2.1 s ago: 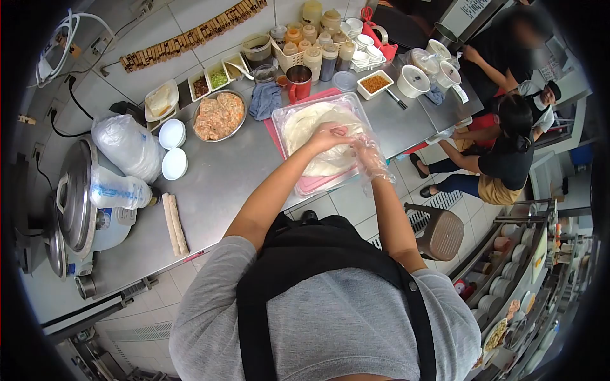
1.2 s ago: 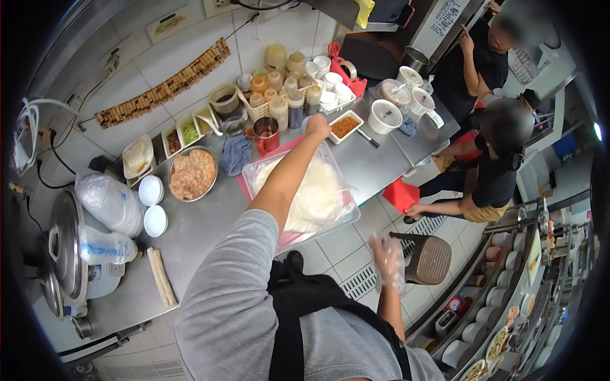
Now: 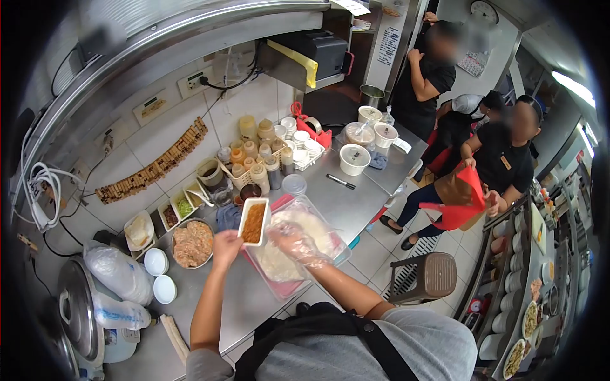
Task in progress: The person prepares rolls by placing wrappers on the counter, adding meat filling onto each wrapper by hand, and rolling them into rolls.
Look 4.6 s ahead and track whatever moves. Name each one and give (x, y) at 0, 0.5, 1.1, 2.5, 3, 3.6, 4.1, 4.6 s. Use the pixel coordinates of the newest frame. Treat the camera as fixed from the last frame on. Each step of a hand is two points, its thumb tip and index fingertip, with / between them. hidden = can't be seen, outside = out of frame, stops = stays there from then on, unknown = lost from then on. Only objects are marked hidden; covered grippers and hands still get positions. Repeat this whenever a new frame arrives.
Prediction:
white rectangular tub of orange-brown condiment: (254, 222) (229, 287) (240, 283) (156, 220) (161, 226) stops
left hand: (240, 239)/(242, 236) (224, 304)/(224, 301) (146, 242)/(157, 241) (139, 240)/(148, 239) (141, 233)/(156, 238) (324, 257)/(324, 254) (318, 239)/(320, 232) (244, 214)/(258, 204)
right hand: (270, 231)/(278, 237) (235, 298)/(242, 301) (250, 291)/(257, 287) (165, 225)/(169, 223) (189, 238)/(196, 241) (344, 248)/(344, 247) (347, 258)/(352, 263) (322, 237)/(329, 225)

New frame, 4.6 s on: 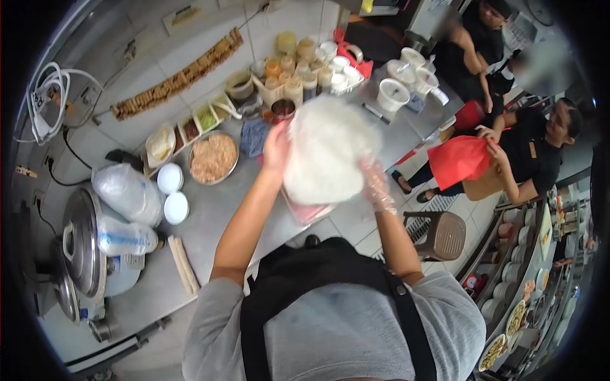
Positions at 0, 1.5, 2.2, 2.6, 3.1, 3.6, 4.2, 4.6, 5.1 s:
round white wrapper: (329, 150) (236, 226) (240, 223) (252, 217) (243, 225) stops
left hand: (280, 121)/(296, 114) (209, 245)/(194, 239) (250, 235)/(251, 216) (235, 219)/(224, 204) (230, 248)/(218, 228) (229, 237)/(226, 233) (239, 248)/(202, 219) (232, 252)/(201, 226) (224, 250)/(217, 240)
right hand: (359, 159)/(364, 151) (200, 193)/(189, 171) (208, 168)/(205, 154) (240, 193)/(248, 185) (221, 224)/(214, 217) (231, 236)/(233, 231) (234, 242)/(220, 228) (226, 230)/(221, 218) (222, 245)/(221, 240)

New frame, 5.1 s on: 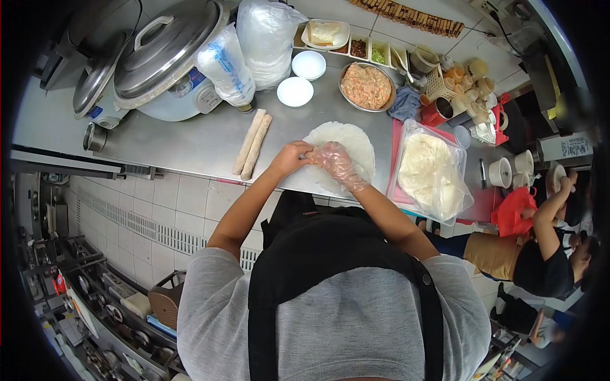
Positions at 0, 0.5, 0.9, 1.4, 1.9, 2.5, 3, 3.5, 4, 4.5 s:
left hand: (311, 164)/(313, 150) (304, 160)/(307, 143) (311, 162)/(314, 131) (298, 150)/(296, 129) (299, 142)/(303, 128) (307, 157)/(308, 128) (307, 159)/(318, 135) (304, 156)/(303, 127) (307, 161)/(313, 129) (311, 160)/(312, 128)
right hand: (317, 159)/(318, 153) (312, 160)/(318, 147) (316, 163)/(319, 135) (335, 174)/(346, 137) (328, 162)/(335, 131) (308, 157)/(314, 124) (327, 163)/(329, 134) (310, 155)/(316, 123) (312, 159)/(315, 135) (325, 168)/(330, 133)

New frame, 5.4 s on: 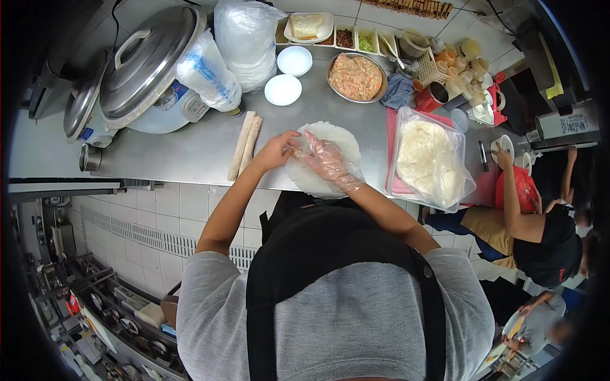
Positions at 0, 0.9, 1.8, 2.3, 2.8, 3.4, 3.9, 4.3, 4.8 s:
left hand: (290, 150)/(297, 137) (289, 155)/(293, 134) (294, 154)/(298, 136) (306, 160)/(309, 144) (297, 154)/(300, 139) (296, 159)/(301, 142) (299, 156)/(301, 143) (302, 156)/(303, 143) (307, 163)/(311, 138)
right hand: (304, 162)/(308, 129) (292, 155)/(294, 127) (319, 167)/(322, 134) (313, 162)/(318, 131) (303, 155)/(309, 125) (315, 161)/(315, 133) (332, 170)/(336, 138) (330, 163)/(335, 137) (316, 160)/(319, 133)

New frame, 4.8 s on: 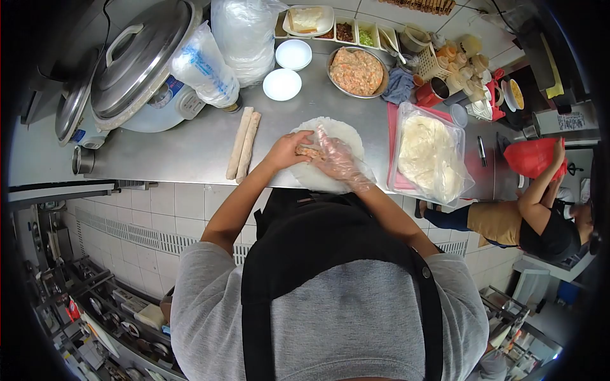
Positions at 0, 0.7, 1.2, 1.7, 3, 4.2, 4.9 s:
portion of minced meat filling: (309, 151) (320, 155) (323, 156) (324, 156) (303, 151) (328, 155) (325, 157)
left hand: (308, 160)/(312, 134) (306, 162)/(313, 136) (321, 168)/(327, 141) (315, 175)/(321, 141) (297, 154)/(300, 131) (324, 161)/(331, 152) (324, 159)/(331, 137)
right hand: (318, 157)/(321, 129) (339, 165)/(337, 138) (330, 158)/(334, 128) (337, 164)/(339, 137) (307, 157)/(306, 128) (338, 161)/(343, 134) (333, 163)/(337, 130)

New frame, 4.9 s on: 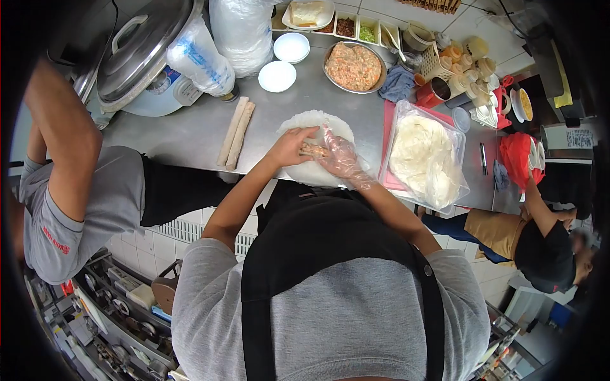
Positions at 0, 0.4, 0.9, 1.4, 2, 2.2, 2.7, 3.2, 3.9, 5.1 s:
portion of minced meat filling: (312, 150) (311, 147) (315, 149) (317, 150) (314, 149) (314, 150) (316, 150) (319, 150) (314, 150) (324, 152)
left hand: (311, 152)/(319, 130) (306, 149)/(312, 137) (317, 157)/(324, 137) (318, 156)/(326, 138) (316, 160)/(322, 135) (313, 167)/(319, 128) (311, 168)/(320, 132) (330, 161)/(339, 136) (314, 169)/(316, 123) (335, 161)/(342, 140)
right hand: (321, 157)/(326, 123) (325, 152)/(324, 128) (330, 156)/(340, 126) (334, 159)/(339, 132) (325, 153)/(326, 124) (320, 152)/(322, 120) (336, 160)/(340, 129) (346, 159)/(353, 127) (329, 157)/(331, 125) (350, 161)/(360, 134)

